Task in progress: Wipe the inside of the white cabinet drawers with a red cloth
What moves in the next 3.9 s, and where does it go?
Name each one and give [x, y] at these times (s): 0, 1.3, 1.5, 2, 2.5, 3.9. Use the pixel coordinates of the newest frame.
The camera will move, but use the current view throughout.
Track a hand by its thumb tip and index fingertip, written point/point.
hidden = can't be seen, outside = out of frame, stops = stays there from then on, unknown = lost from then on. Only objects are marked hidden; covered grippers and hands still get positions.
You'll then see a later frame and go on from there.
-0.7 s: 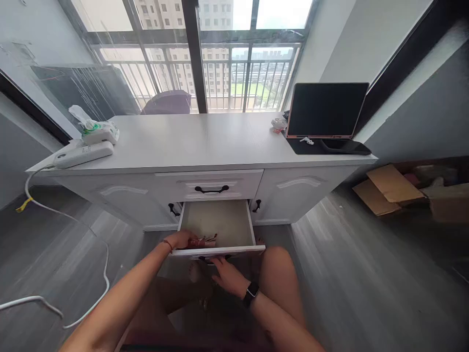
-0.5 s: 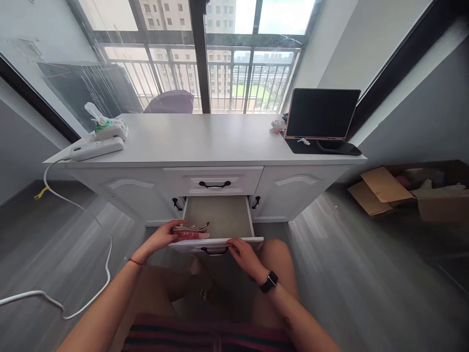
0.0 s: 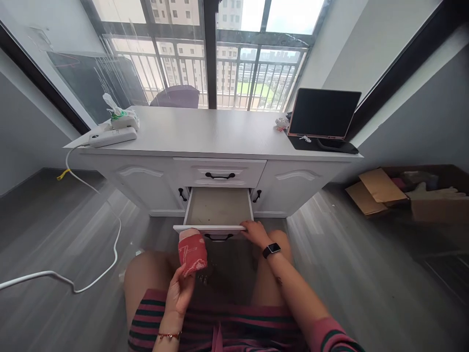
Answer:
red cloth: [192, 252] [245, 235] [244, 238] [199, 239] [199, 239] [159, 250]
left hand: [187, 266]/[183, 258] [258, 235]/[251, 233] [255, 238]/[248, 234] [208, 236]/[199, 232] [217, 238]/[199, 232] [155, 257]/[151, 245]
right hand: [242, 231]/[241, 228] [250, 218]/[247, 228] [249, 219]/[247, 229] [247, 219]/[247, 229] [246, 220]/[247, 229] [231, 234]/[229, 237]

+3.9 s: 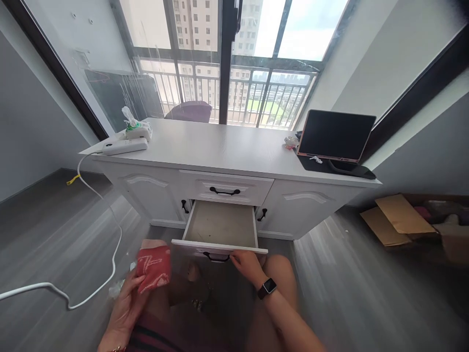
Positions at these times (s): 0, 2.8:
white drawer with black handle: [220, 235] [219, 209]
right hand: [231, 256]/[230, 259] [215, 241]/[212, 239]

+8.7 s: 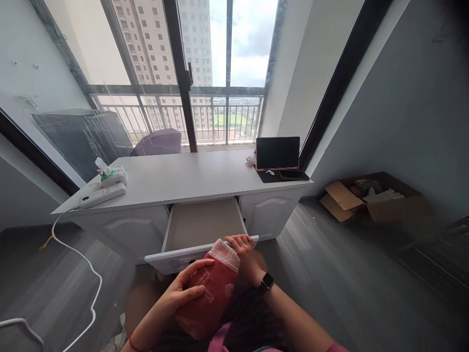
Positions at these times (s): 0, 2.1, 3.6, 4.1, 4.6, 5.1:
red cloth: [209, 290] hidden hidden [195, 209] [195, 223] [194, 244]

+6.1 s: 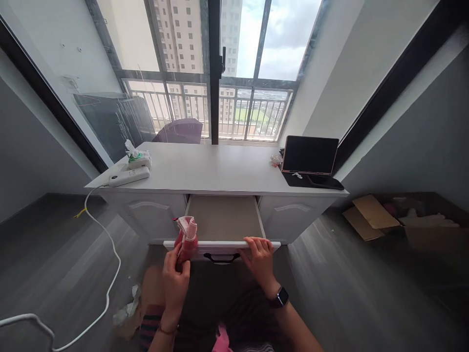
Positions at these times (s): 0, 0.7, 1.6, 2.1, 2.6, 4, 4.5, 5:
red cloth: [186, 242] [241, 246] [187, 258] [218, 258] [250, 259] [161, 281] [167, 304] [177, 323]
white drawer with black handle: [222, 234] [227, 231] [223, 234] [222, 234] [224, 234] [219, 227] [221, 208] [220, 208]
left hand: [181, 260]/[179, 243] [236, 262]/[243, 250] [179, 271]/[189, 255] unknown
right hand: [241, 248]/[243, 240] [267, 237]/[255, 236] [259, 240]/[255, 240] [258, 241]/[255, 241] [264, 239]/[256, 245] [237, 234]/[239, 223] [235, 199]/[240, 189] [223, 236]/[227, 222]

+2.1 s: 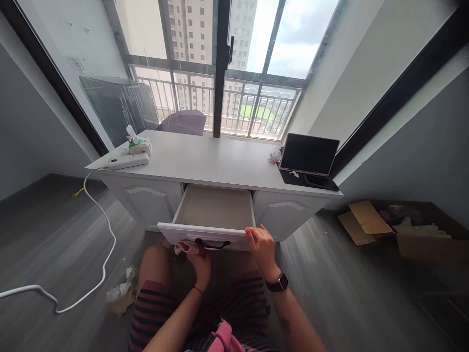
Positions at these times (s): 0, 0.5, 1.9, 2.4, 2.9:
red cloth: [208, 245] [239, 248] [153, 260] [157, 281] [165, 298]
white drawer with black handle: [213, 222] [215, 221] [212, 216] [216, 198] [215, 198]
right hand: [248, 231]/[245, 231] [253, 229]/[245, 235] [229, 223]/[231, 214] [230, 191]/[236, 182] [215, 225]/[220, 212]

